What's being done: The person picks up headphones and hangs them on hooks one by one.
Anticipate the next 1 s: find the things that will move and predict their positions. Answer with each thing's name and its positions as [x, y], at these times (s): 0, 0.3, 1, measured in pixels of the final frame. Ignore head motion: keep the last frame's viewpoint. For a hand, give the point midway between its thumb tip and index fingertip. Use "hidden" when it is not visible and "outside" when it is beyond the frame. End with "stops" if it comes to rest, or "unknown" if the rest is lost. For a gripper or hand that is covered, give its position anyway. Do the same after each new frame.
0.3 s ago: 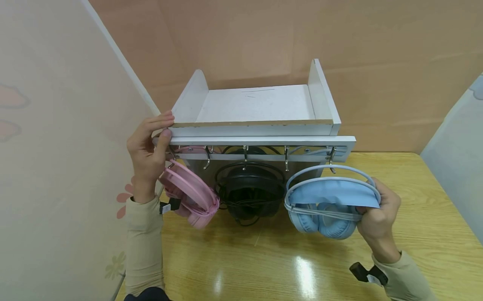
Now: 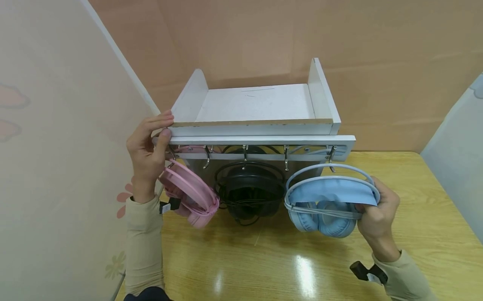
right hand: [369, 198] [363, 195] [360, 194]

